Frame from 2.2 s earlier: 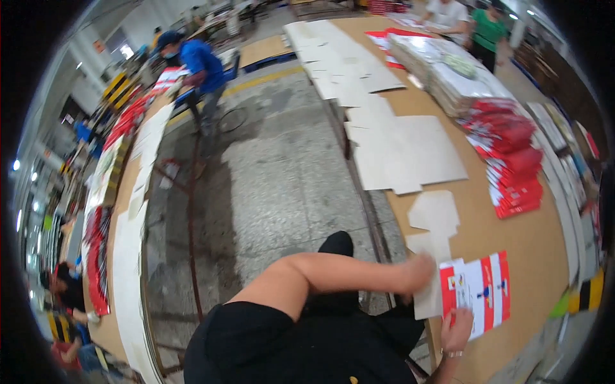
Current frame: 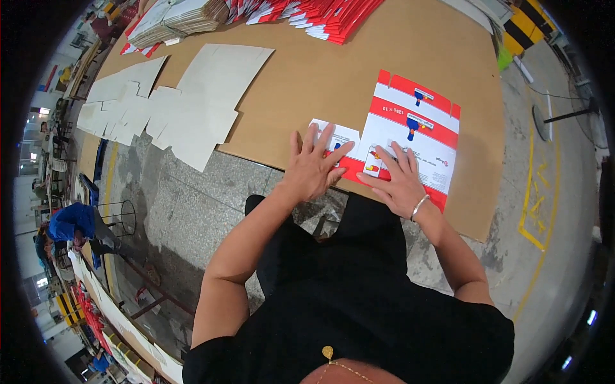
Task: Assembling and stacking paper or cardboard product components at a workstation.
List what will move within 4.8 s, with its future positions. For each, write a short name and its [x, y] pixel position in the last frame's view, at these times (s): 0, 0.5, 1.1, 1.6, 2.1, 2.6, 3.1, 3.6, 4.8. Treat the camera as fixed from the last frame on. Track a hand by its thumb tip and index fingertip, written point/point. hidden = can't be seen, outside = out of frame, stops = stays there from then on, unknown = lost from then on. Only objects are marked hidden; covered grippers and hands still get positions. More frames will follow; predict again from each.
red and white carton blank: [404, 144] [402, 146] [409, 104] [394, 60] [359, 22] hidden hidden hidden hidden
red and white carton blank: [207, 96] [207, 96] [207, 96] [207, 96] [207, 96] [207, 96] [291, 117] [382, 151] [382, 169]
left hand: [342, 171]/[351, 145] [349, 165]/[359, 141] [306, 147]/[302, 129] [302, 135]/[299, 109] [301, 135]/[300, 112] [306, 126]/[302, 103] [355, 153]/[342, 125] [353, 187]/[355, 171] [380, 222]/[393, 192]
right hand: [375, 188]/[360, 176] [374, 189]/[365, 167] [428, 154]/[429, 136] [438, 82]/[443, 67] [354, 21]/[366, 38] [372, 103]/[367, 101] [367, 214]/[361, 188] [437, 203]/[449, 192] [416, 193]/[420, 177]

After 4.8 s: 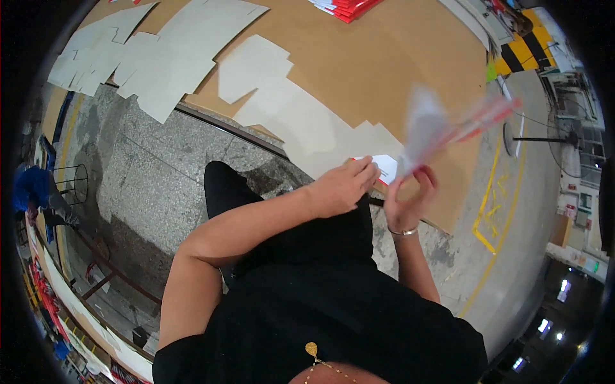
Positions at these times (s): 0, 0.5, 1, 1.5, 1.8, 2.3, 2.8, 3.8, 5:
red and white carton blank: [370, 149] [368, 134] [385, 129] [389, 132] [395, 129] [394, 130] [389, 130] [391, 131] [429, 87]
left hand: [358, 203]/[377, 174] [285, 150]/[298, 124] [316, 125]/[318, 110] [275, 95]/[260, 66] [305, 113]/[312, 80] [330, 143]/[343, 119] [331, 147]/[343, 123] [339, 143]/[348, 121] [283, 87]/[277, 63]
right hand: [400, 179]/[407, 164] [348, 168]/[346, 140] [367, 169]/[363, 147] [365, 173]/[362, 146] [365, 169]/[357, 144] [361, 174]/[346, 159] [356, 172]/[352, 149] [356, 174]/[353, 149] [443, 132]/[453, 121]

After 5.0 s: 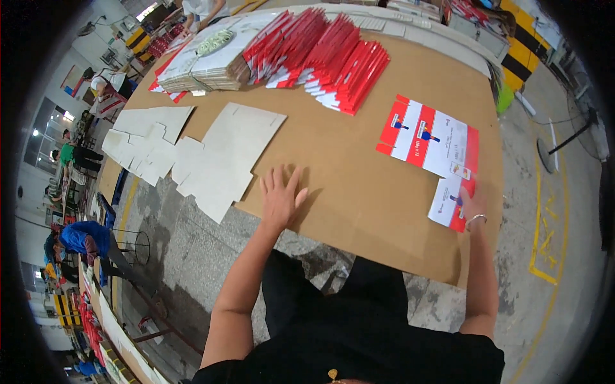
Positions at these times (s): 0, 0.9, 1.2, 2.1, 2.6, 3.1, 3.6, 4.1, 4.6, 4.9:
red and white carton blank: [434, 152] [365, 80] [365, 79] hidden hidden hidden hidden hidden hidden hidden
red and white carton blank: [223, 156] [223, 156] [223, 156] [369, 213] [388, 216] [402, 220] [393, 224] [398, 238] [381, 196] [377, 208]
left hand: [306, 189]/[297, 169] [297, 195]/[294, 181] [299, 190]/[294, 175] [334, 263]/[347, 218] [370, 240]/[370, 224] [357, 238]/[371, 217] [385, 251]/[400, 230] [398, 263]/[411, 233] [333, 237]/[321, 208] [326, 256]/[327, 211]
right hand: [460, 190]/[467, 174] [374, 85]/[374, 91] [367, 110]/[367, 108] [398, 277]/[393, 259] [432, 240]/[450, 222] [389, 255]/[388, 244] [401, 266]/[400, 263] [422, 235]/[428, 224] [371, 232]/[371, 201] [372, 241]/[373, 213]

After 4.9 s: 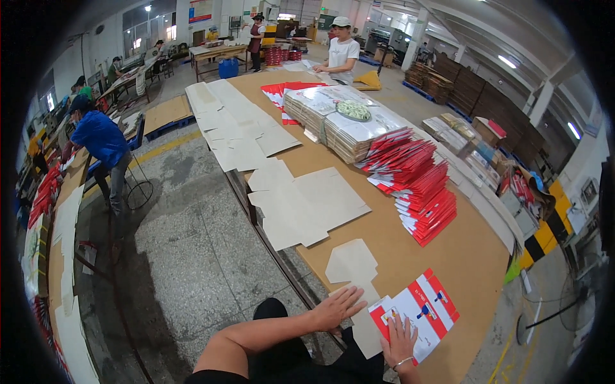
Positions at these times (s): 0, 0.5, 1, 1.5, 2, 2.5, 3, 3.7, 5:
red and white carton blank: [406, 317] [407, 318] [424, 318] [416, 319] stops
left hand: [337, 334]/[365, 301] [349, 318]/[364, 307] [366, 314]/[371, 306] [358, 324]/[363, 313] [347, 283]/[352, 257] [350, 277]/[350, 272] [358, 290]/[359, 269] [370, 322]/[387, 307] [372, 322]/[389, 307]
right hand: [380, 340]/[392, 320] [384, 344]/[391, 327] [409, 347]/[414, 333] [384, 345]/[395, 330] [384, 346]/[396, 329] [381, 346]/[393, 328] [380, 349]/[391, 332] [384, 346]/[385, 330] [380, 344]/[387, 327]

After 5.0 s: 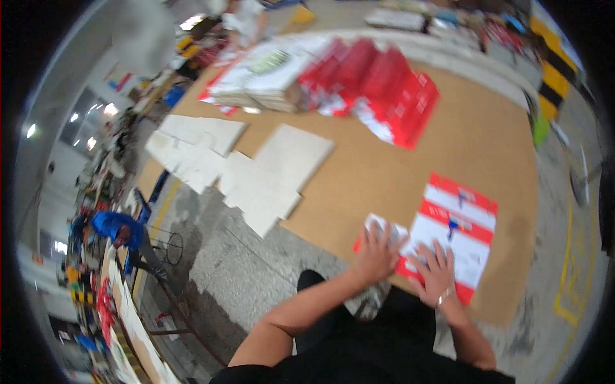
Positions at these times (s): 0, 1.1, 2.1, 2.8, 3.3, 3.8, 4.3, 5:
red and white carton blank: [444, 240] [428, 247] [427, 250] [427, 248] [468, 195] [467, 156] [417, 114] [408, 107]
left hand: [397, 257]/[407, 234] [409, 284]/[409, 254] [429, 275]/[413, 246] [432, 262]/[418, 230] [373, 212]/[364, 191] [362, 215]/[358, 196] [359, 217]/[357, 199] [336, 204]/[318, 184]
right hand: [412, 280]/[412, 258] [423, 270]/[423, 248] [428, 269]/[427, 247] [425, 269]/[425, 244] [491, 229]/[495, 213] [499, 182]/[504, 158] [426, 115]/[431, 131] [416, 269]/[411, 267]

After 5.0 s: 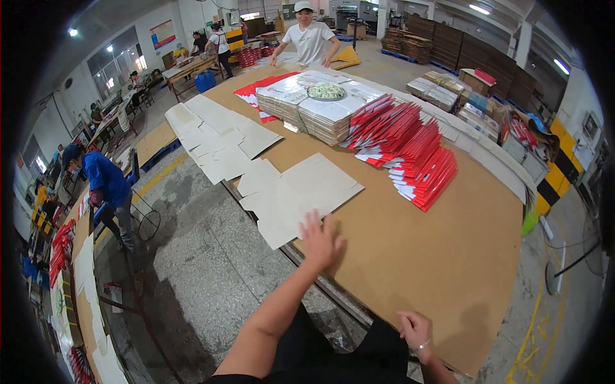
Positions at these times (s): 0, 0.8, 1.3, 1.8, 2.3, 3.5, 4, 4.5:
red and white carton blank: [298, 197] [419, 296] [432, 309] [434, 310] [447, 333] [433, 292] [437, 293] [438, 294]
left hand: [346, 242]/[336, 219] [374, 335]/[402, 309] [411, 332]/[418, 323] [401, 325]/[424, 306] [414, 348]/[433, 331] [377, 291]/[380, 280] [341, 286]/[357, 270] [371, 276]/[381, 261]
right hand: [402, 315]/[397, 313] [430, 358]/[438, 344] [450, 331]/[461, 322] [422, 336]/[421, 335] [433, 347]/[425, 350] [415, 328]/[416, 312] [412, 327]/[418, 308] [412, 326]/[413, 308]

